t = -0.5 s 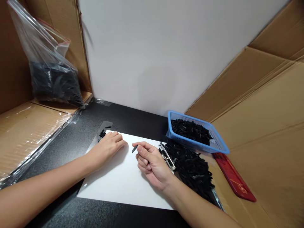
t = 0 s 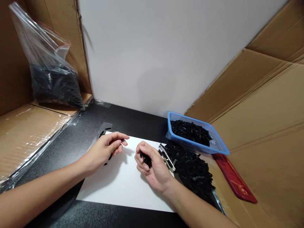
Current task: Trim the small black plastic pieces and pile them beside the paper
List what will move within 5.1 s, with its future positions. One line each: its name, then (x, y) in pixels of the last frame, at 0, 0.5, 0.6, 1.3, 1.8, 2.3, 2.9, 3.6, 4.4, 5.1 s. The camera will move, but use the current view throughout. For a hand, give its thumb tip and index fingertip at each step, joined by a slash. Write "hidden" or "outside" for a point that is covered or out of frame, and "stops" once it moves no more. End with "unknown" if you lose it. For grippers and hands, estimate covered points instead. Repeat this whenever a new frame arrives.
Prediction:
handful of small black plastic pieces: (146, 160) (146, 153) (146, 155) (147, 157) (149, 158) (151, 155) (150, 154) stops
bunch of small black plastic pieces: (119, 145) (128, 150) (130, 151) (128, 150) (128, 151) (127, 150) (128, 148) hidden hidden hidden
left hand: (123, 140)/(129, 139) (131, 151)/(135, 142) (131, 150)/(133, 142) (129, 146)/(128, 144) (129, 146)/(131, 143) (129, 148)/(131, 145) (129, 145)/(125, 143) (120, 152)/(125, 137) (130, 148)/(132, 144) (131, 149)/(131, 156)
right hand: (140, 146)/(140, 152) (133, 148)/(132, 148) (130, 153)/(130, 148) (130, 155)/(129, 148) (133, 152)/(130, 147) (136, 149)/(134, 147) (142, 145)/(141, 149) (135, 148)/(132, 146) (136, 148)/(134, 147) (134, 149)/(132, 148)

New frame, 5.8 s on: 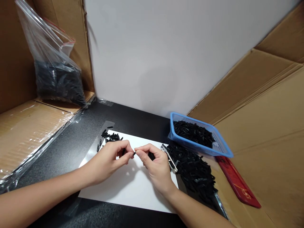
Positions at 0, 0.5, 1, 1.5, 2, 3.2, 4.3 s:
handful of small black plastic pieces: (151, 156) (151, 158) (150, 159) (156, 148) (153, 149) (148, 161) (148, 153)
bunch of small black plastic pieces: (122, 153) (125, 157) (126, 159) (127, 155) (128, 152) hidden hidden
bunch of small black plastic pieces: hidden hidden hidden hidden hidden (117, 137) (127, 148)
left hand: (134, 153)/(130, 161) (136, 155)/(132, 164) (133, 157)/(131, 164) (128, 148)/(129, 151) (130, 148)/(132, 129) (118, 138)/(121, 142) (134, 147)/(132, 150)
right hand: (138, 150)/(135, 153) (138, 151)/(135, 157) (137, 151)/(136, 157) (143, 147)/(140, 151) (139, 145)/(134, 146) (138, 148)/(133, 148) (135, 148)/(135, 153)

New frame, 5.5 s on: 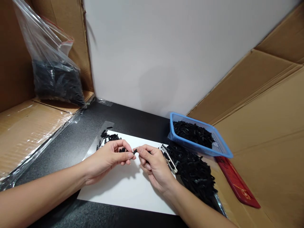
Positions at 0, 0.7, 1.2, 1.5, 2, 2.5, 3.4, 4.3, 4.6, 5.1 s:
handful of small black plastic pieces: hidden (147, 157) (152, 152) (150, 152) (148, 159) (151, 153) (147, 154) (148, 160) (147, 155) (147, 162)
bunch of small black plastic pieces: (123, 150) (130, 150) (126, 151) (123, 151) (119, 151) (121, 149) (125, 150) (122, 149) (123, 151) (125, 148)
left hand: (137, 155)/(132, 155) (133, 147)/(132, 148) (133, 147)/(132, 151) (132, 148)/(135, 145) (134, 151)/(134, 145) (127, 155)/(133, 142) (135, 153)/(133, 149) (134, 152)/(134, 143) (136, 155)/(135, 146) (132, 149)/(133, 136)
right hand: (136, 148)/(136, 154) (131, 156)/(129, 149) (137, 148)/(135, 147) (137, 148)/(135, 146) (144, 140)/(145, 153) (138, 145)/(141, 152) (132, 151)/(135, 156) (142, 142)/(145, 154) (133, 148)/(136, 154) (138, 145)/(144, 154)

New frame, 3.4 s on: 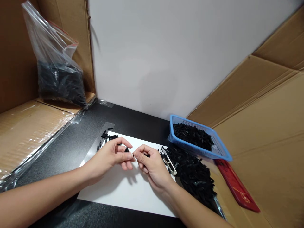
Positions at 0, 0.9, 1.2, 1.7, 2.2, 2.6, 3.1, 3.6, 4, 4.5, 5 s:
handful of small black plastic pieces: (147, 155) (148, 160) (148, 156) (148, 162) (147, 166) (147, 166) hidden hidden hidden hidden hidden
bunch of small black plastic pieces: (126, 150) (123, 150) (124, 152) (126, 149) (133, 156) (134, 154) hidden hidden hidden hidden hidden
handful of small black plastic pieces: hidden hidden hidden hidden hidden (116, 144) (120, 139) (112, 144) (121, 161) (122, 162) (124, 162)
left hand: (136, 154)/(134, 149) (134, 153)/(135, 143) (137, 155)/(136, 147) (132, 150)/(134, 137) (132, 151)/(137, 142) (118, 144)/(123, 145) (123, 136)/(119, 143) (127, 129)/(121, 138) (135, 148)/(135, 156) (137, 152)/(134, 161) (137, 154)/(137, 159)
right hand: (133, 151)/(136, 156) (143, 143)/(145, 155) (134, 149)/(137, 154) (139, 145)/(145, 154) (133, 151)/(134, 155) (135, 150)/(133, 153) (191, 118)/(187, 120) (193, 118)/(187, 123) (131, 151)/(128, 148) (135, 152)/(132, 150) (137, 149)/(135, 150)

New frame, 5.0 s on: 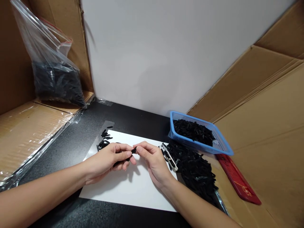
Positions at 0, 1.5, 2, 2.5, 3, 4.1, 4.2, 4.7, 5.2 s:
handful of small black plastic pieces: (123, 160) (121, 157) (121, 156) (122, 157) (120, 158) (118, 148) (118, 149) (122, 158) (123, 158)
left hand: (137, 152)/(136, 158) (132, 146)/(134, 147) (134, 144)/(130, 157) (134, 144)/(131, 158) (133, 149)/(136, 147) (134, 145)/(130, 151) (134, 145)/(130, 154) (135, 146)/(131, 155) (135, 148)/(132, 157)

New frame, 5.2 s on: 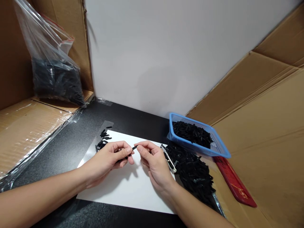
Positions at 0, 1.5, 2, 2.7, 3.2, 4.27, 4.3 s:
handful of small black plastic pieces: (123, 159) (118, 149) (119, 149) (117, 148) (116, 148) (127, 148) (128, 148)
left hand: (135, 148)/(132, 157) (133, 147)/(131, 152) (134, 145)/(130, 157) (133, 145)/(132, 147) (132, 144)/(130, 149) (133, 146)/(134, 146) (133, 145)/(135, 145)
right hand: (139, 143)/(136, 145) (138, 148)/(135, 145) (149, 138)/(140, 140) (145, 139)/(144, 150) (135, 145)/(134, 149) (142, 142)/(140, 149) (143, 142)/(141, 149)

